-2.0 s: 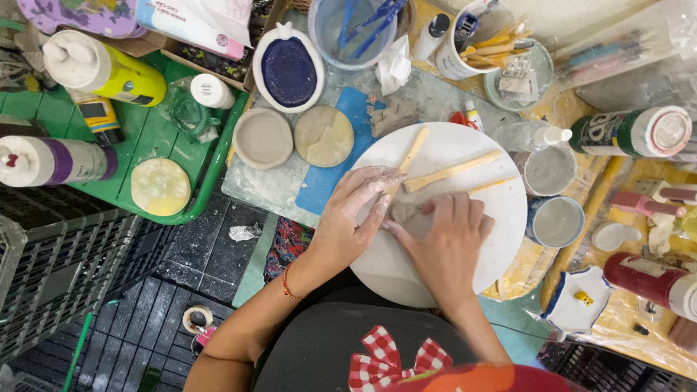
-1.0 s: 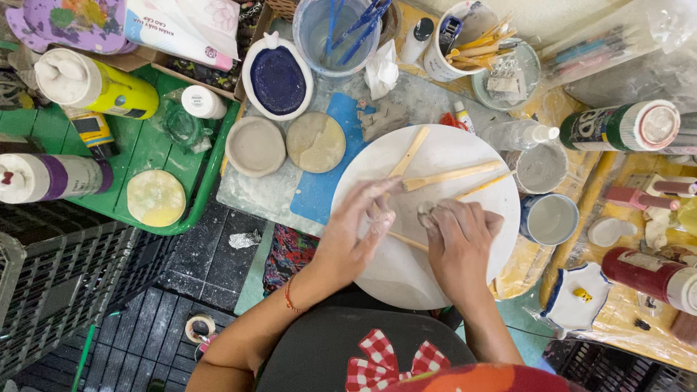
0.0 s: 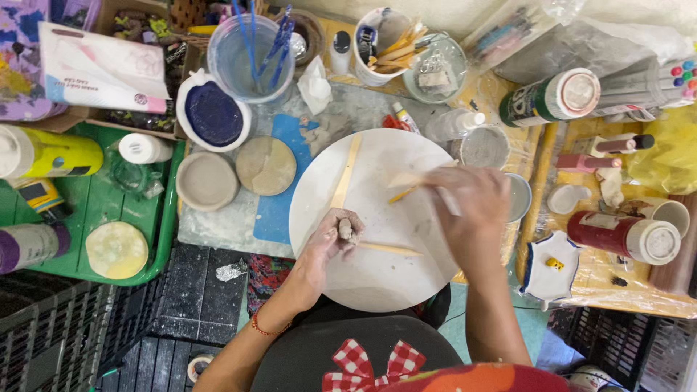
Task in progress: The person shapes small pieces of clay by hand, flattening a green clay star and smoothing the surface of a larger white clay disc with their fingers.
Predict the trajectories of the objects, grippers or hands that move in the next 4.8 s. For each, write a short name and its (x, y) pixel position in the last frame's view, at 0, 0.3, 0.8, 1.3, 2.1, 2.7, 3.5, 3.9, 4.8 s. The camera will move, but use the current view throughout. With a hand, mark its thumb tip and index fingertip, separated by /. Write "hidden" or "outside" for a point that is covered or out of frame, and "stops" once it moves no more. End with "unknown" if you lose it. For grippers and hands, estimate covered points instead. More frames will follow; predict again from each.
small grey clay lump: (346, 229) (369, 227) (363, 223) (425, 202) (425, 198) (426, 195) (459, 162) (459, 112) (417, 161)
flat wooden spatula tool: (425, 176) (511, 171) (496, 171) stops
curved wooden modelling knife: (345, 180) (345, 180) (345, 180) (345, 180) (345, 180) (347, 174) (403, 43) hidden hidden
thin yellow stick tool: (407, 193) (407, 193) (407, 193) (407, 193) (412, 179) (400, 194) (433, 154) (442, 88) hidden
thin pointed wooden tool: (388, 248) (388, 248) (388, 248) (388, 248) (385, 230) (351, 168) hidden hidden hidden
left hand: (336, 230)/(355, 232) (361, 229)/(374, 230) (361, 219)/(373, 204) (348, 250)/(360, 206) (369, 240)/(364, 226) (351, 197)/(334, 174) (380, 41)/(387, 42) (376, 15)/outside (417, 57)/(428, 31)
right hand: (428, 190)/(433, 179) (513, 186)/(521, 171) (403, 240)/(420, 196) (418, 214)/(421, 192) (416, 199)/(407, 177) (402, 195)/(409, 185) (435, 155)/(444, 148) (436, 99)/(449, 84) (403, 169)/(405, 136)

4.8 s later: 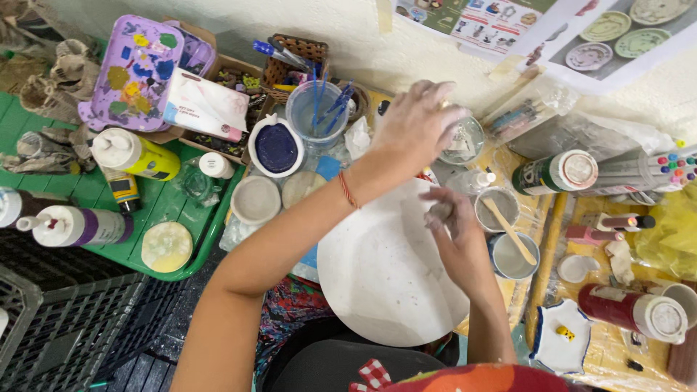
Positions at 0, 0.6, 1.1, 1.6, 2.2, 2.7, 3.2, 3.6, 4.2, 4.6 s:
small grey clay lump: (441, 212) hidden hidden hidden hidden hidden (388, 226) stops
green clay turtle-like star: hidden hidden outside (20, 248) (38, 240) (149, 250) (357, 247) (372, 270) (373, 277) (377, 281)
left hand: (450, 133)/(460, 116) (324, 239)/(324, 204) (124, 262)/(97, 248) (48, 251)/(22, 234) (64, 241)/(46, 219) (208, 254)/(164, 213) (355, 275)/(355, 228) (367, 296)/(367, 260) (367, 309)/(371, 271) (364, 313)/(367, 269)
right hand: (428, 218)/(433, 191) (391, 231)/(382, 217) (401, 233)/(390, 224) (266, 263)/(253, 243) (152, 274)/(132, 263) (232, 234)/(214, 207) (382, 256)/(382, 238) (407, 271)/(392, 258) (373, 315)/(403, 254) (387, 310)/(407, 263)

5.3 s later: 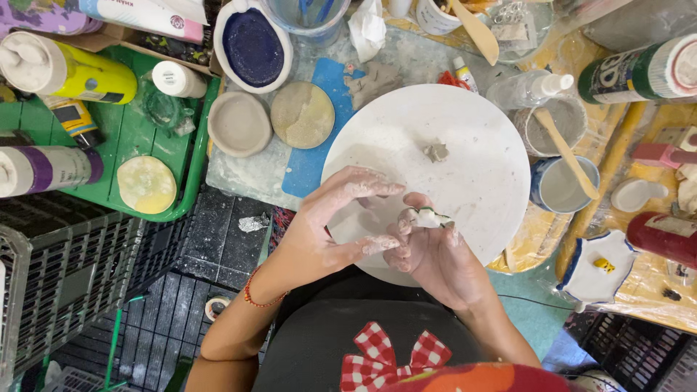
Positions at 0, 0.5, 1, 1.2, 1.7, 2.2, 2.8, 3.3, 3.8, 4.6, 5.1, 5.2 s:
green clay turtle-like star: (429, 218) (430, 238) (427, 233) (423, 227) (430, 230) (415, 208) (401, 203) stops
left hand: (390, 246)/(394, 191) (397, 260)/(410, 200) (394, 231)/(414, 222) (394, 232)/(412, 213) (409, 260)/(424, 204) (403, 233)/(411, 197) (392, 225)/(399, 189) (392, 221)/(394, 193) stops
right hand: (455, 228)/(409, 202) (437, 262)/(462, 220) (416, 261)/(470, 221) (419, 259)/(468, 218) (428, 254)/(479, 218) (426, 243)/(478, 195) (458, 208)/(463, 197) (463, 212)/(462, 201) (477, 204)/(477, 202) (466, 212)/(479, 209) (481, 199)/(476, 181) (468, 198)/(476, 193)

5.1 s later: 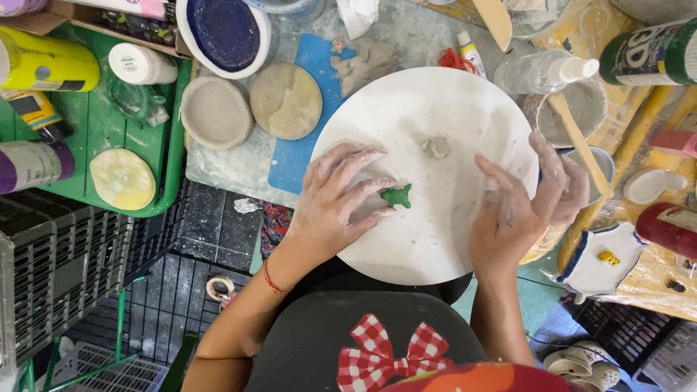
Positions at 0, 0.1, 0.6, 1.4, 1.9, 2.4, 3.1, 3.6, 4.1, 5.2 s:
small grey clay lump: (438, 147) (438, 147) (438, 147) (438, 147) (438, 147) (438, 147) (438, 147) (438, 147) (427, 190) (342, 226)
green clay turtle-like star: (396, 196) (396, 195) (381, 194) (375, 207) (378, 209) (381, 207) (371, 203) (370, 199) (338, 194) (312, 166)
left hand: (387, 214)/(388, 185) (385, 213)/(386, 185) (380, 216)/(376, 184) (374, 235)/(366, 188) (377, 236)/(370, 188) (379, 235)/(374, 188) (370, 225)/(366, 183) (367, 224)/(362, 178) (333, 217)/(329, 172) (306, 192)/(296, 150)
right hand: (484, 189)/(479, 170) (470, 188)/(478, 183) (481, 183)/(487, 188) (423, 222)/(438, 179) (415, 243)/(422, 199) (405, 256)/(393, 219) (378, 264)/(367, 230) (443, 210)/(440, 183) (422, 207)/(423, 178) (340, 234)/(334, 170)

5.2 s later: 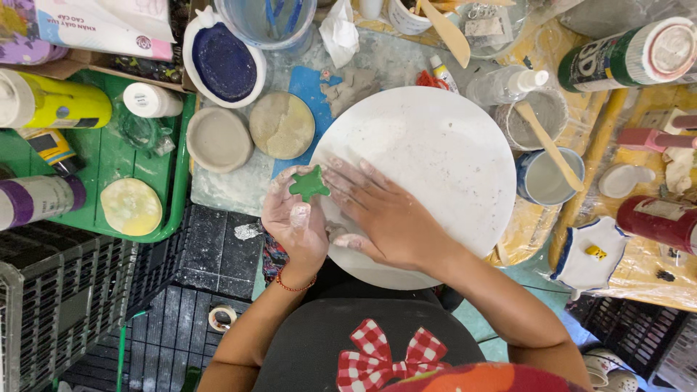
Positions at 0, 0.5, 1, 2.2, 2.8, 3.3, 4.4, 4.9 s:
green clay turtle-like star: (308, 184) (305, 186) (310, 195) (311, 199) (310, 196) (314, 196) (317, 185) (315, 184)
left hand: (304, 207)/(293, 171) (297, 212)/(290, 173) (304, 222)/(295, 182) (306, 223)/(295, 186) (307, 219)/(296, 182) (309, 220)/(299, 178) (308, 210)/(303, 170) (307, 209)/(302, 169)
right hand: (337, 245)/(328, 186) (349, 220)/(343, 163) (392, 199)/(424, 138) (363, 238)/(374, 174) (383, 264)/(386, 195) (464, 304)/(451, 265) (435, 266)/(424, 223) (445, 272)/(448, 221)

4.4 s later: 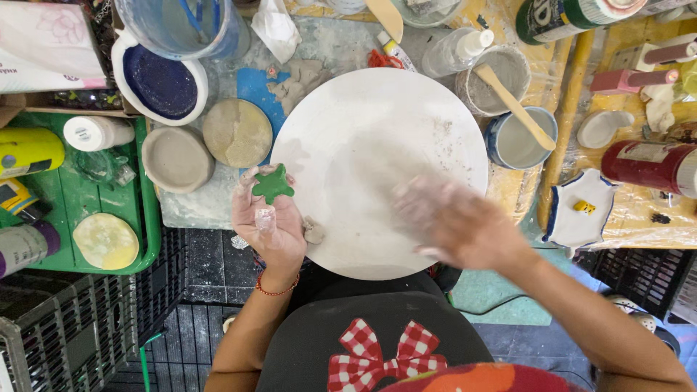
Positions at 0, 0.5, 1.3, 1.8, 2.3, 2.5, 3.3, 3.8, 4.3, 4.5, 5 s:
green clay turtle-like star: (272, 184) (270, 183) (270, 182) (276, 193) (277, 195) (277, 195) (269, 198) (272, 204) (277, 205) stops
left hand: (265, 211)/(255, 170) (265, 210)/(255, 170) (263, 207)/(251, 168) (273, 220)/(260, 180) (274, 218)/(261, 183) (273, 218)/(259, 182) (266, 225)/(252, 186) (271, 230)/(255, 194) (274, 231)/(259, 195) (275, 233)/(261, 197) (279, 235)/(265, 197)
right hand: (413, 243)/(392, 202) (424, 248)/(416, 196) (464, 251)/(445, 212) (463, 256)/(456, 215) (493, 142)/(498, 120) (493, 123)/(496, 119) (465, 237)/(454, 187) (457, 206)/(460, 141) (404, 213)/(400, 152) (436, 169)/(448, 104) (410, 196)/(417, 134)

